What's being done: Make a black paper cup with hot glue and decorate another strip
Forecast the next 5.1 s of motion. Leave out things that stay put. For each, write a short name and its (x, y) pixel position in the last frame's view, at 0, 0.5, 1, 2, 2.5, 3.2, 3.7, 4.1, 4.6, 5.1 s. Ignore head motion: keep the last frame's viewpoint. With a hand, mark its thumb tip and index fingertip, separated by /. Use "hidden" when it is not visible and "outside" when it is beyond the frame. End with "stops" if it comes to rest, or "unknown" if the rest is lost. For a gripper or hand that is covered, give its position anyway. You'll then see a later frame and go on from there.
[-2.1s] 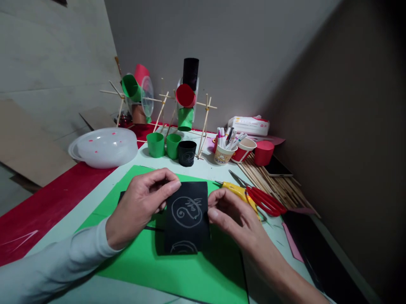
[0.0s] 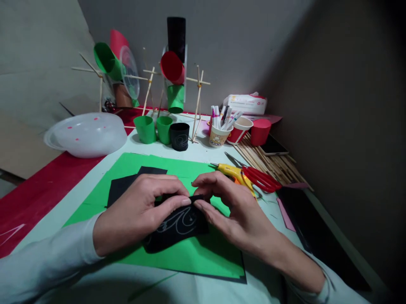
black paper strip with silver drawings: (178, 225) (178, 198) (177, 201) (161, 177) (160, 173) (156, 172) (162, 179) (163, 180) (166, 185) (170, 189)
red-handled scissors: (252, 175) (252, 175) (252, 175) (253, 170) (251, 168) (257, 176) (239, 209) (241, 213) (236, 214) (235, 215)
left hand: (191, 194)/(190, 209) (172, 174)/(179, 182) (180, 178)/(181, 185) (165, 150)/(163, 152) (165, 146)/(160, 148) (158, 142)/(157, 148) (166, 149)/(163, 150) (169, 150)/(170, 155) (172, 155)/(176, 156) (176, 160)/(180, 161)
right hand: (197, 203)/(195, 188) (205, 188)/(204, 196) (211, 201)/(196, 174) (257, 176)/(253, 173) (266, 173)/(258, 169) (247, 210)/(231, 169) (231, 262)/(220, 207) (232, 272)/(220, 210) (224, 283)/(217, 217) (219, 263)/(216, 216)

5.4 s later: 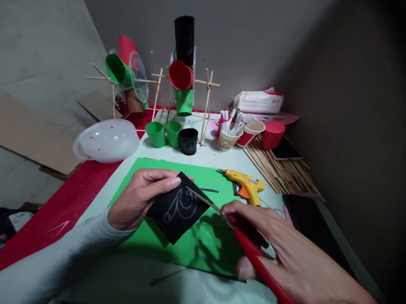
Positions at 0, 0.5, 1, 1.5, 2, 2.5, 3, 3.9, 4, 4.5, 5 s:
black paper strip with silver drawings: (180, 207) (178, 207) (179, 209) (179, 211) (180, 212) (185, 221) (186, 223) (182, 230) (177, 223) (129, 180) (146, 243)
red-handled scissors: (236, 227) (236, 227) (237, 226) (238, 228) (235, 225) (232, 228) (230, 228) (239, 212) (240, 208) (219, 223) (221, 228)
left hand: (184, 180)/(188, 178) (185, 180)/(185, 183) (185, 180)/(186, 180) (187, 182)/(188, 178) (188, 183)/(186, 184) (191, 191)/(193, 194) (192, 194)/(189, 205) (197, 199)/(195, 204) (188, 191)/(188, 194) (135, 152)/(136, 152) (164, 209)/(162, 215)
right hand: (222, 261)/(225, 231) (226, 246)/(224, 224) (227, 235)/(226, 229) (232, 229)/(229, 236) (221, 234)/(228, 238) (218, 235)/(222, 234) (215, 232)/(223, 237) (227, 215)/(231, 221) (226, 214)/(231, 213) (220, 232)/(227, 227) (215, 246)/(222, 221)

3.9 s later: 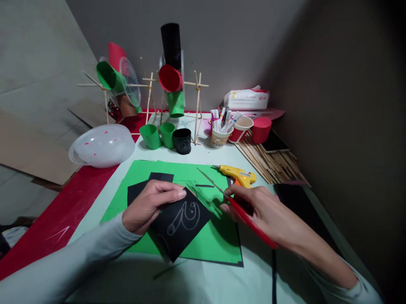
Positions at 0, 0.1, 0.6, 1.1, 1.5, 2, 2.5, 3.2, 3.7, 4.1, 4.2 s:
black paper strip with silver drawings: (181, 222) (175, 216) (128, 182) (147, 236) (168, 264) (161, 272) (162, 281) (155, 214) (161, 211) (160, 204) (164, 205)
red-handled scissors: (233, 203) (234, 199) (216, 215) (218, 219) (193, 204) (185, 219) (192, 231) (177, 188) (178, 183) (171, 178) (173, 177)
thin black paper offcut: (200, 189) (200, 189) (200, 189) (200, 189) (197, 186) (194, 183) (192, 180) hidden hidden (210, 242) (210, 242)
left hand: (193, 193)/(191, 198) (184, 185)/(184, 189) (131, 154)/(132, 154) (162, 204)/(161, 210) (184, 229)/(182, 232) (184, 248)/(175, 255) (188, 256)/(176, 263) (170, 192)/(175, 191) (173, 192)/(172, 188) (170, 186)/(169, 183) (171, 186)/(169, 182)
right hand: (222, 206)/(226, 212) (221, 205)/(226, 204) (217, 223)/(223, 218) (212, 236)/(218, 213) (197, 228)/(199, 195) (188, 204)/(191, 191) (190, 187)/(193, 202) (224, 197)/(203, 193) (216, 236)/(206, 212) (210, 204)/(198, 189) (210, 204)/(195, 189)

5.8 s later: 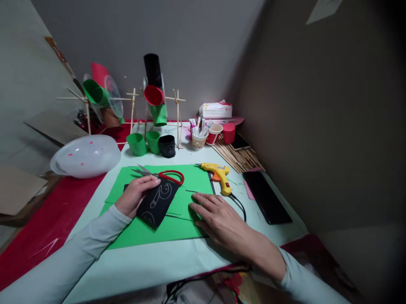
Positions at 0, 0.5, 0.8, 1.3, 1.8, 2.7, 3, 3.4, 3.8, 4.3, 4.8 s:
black paper strip with silver drawings: (157, 201) (158, 194) (165, 196) (176, 189) (184, 178) (179, 186) (177, 184) (180, 184) (183, 185) (181, 188) (178, 188)
red-handled scissors: (162, 176) (157, 165) (160, 167) (160, 184) (163, 187) (163, 177) stops
left hand: (160, 178)/(162, 179) (158, 173)/(154, 178) (166, 173)/(163, 179) (165, 173)/(170, 180) (168, 184)/(171, 178) (172, 186)/(167, 179) (165, 182)/(162, 186) (168, 182)/(164, 193) (173, 189)/(169, 196) (172, 188)/(167, 196) (171, 186)/(165, 201)
right hand: (196, 221)/(189, 210) (189, 178)/(186, 181) (179, 186)/(181, 193) (187, 176)/(195, 185) (197, 165)/(204, 175) (190, 173)/(193, 184) (191, 174)/(188, 179) (200, 166)/(190, 169) (194, 174)/(195, 169) (194, 182)/(190, 174) (194, 182)/(186, 178)

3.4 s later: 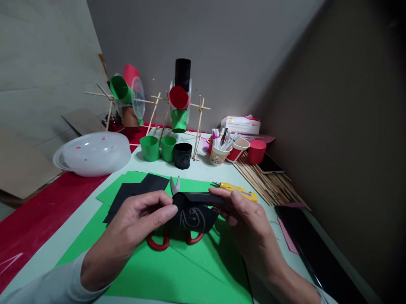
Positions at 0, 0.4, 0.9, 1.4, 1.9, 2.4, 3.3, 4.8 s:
left hand: (179, 204)/(171, 220) (184, 216)/(176, 225) (183, 214)/(174, 223) (182, 211)/(171, 231) (184, 215)/(165, 243) (184, 213)/(178, 222) (181, 210)/(173, 221) (182, 209)/(178, 213)
right hand: (228, 190)/(211, 190) (216, 199)/(217, 190) (215, 211)/(213, 200) (217, 212)/(206, 204) (208, 212)/(211, 199) (207, 215)/(212, 193) (204, 213)/(210, 194) (200, 222)/(210, 207)

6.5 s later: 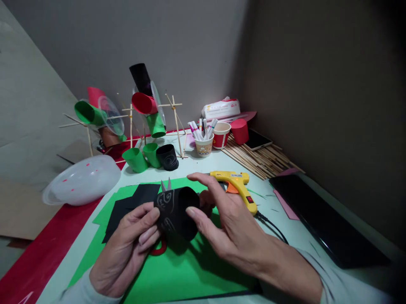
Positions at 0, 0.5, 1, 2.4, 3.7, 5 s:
black paper strip with silver drawings: (177, 212) (172, 198) (165, 191) (207, 190) (201, 200) (206, 203)
left hand: (166, 210)/(156, 215) (164, 212)/(152, 205) (165, 212)/(160, 209) (205, 203)/(216, 176) (204, 194)/(218, 179) (198, 190)/(203, 197)
right hand: (191, 208)/(187, 178) (172, 226)/(172, 205) (165, 211)/(160, 212) (214, 203)/(216, 212) (214, 212)/(212, 224) (227, 190)/(214, 179)

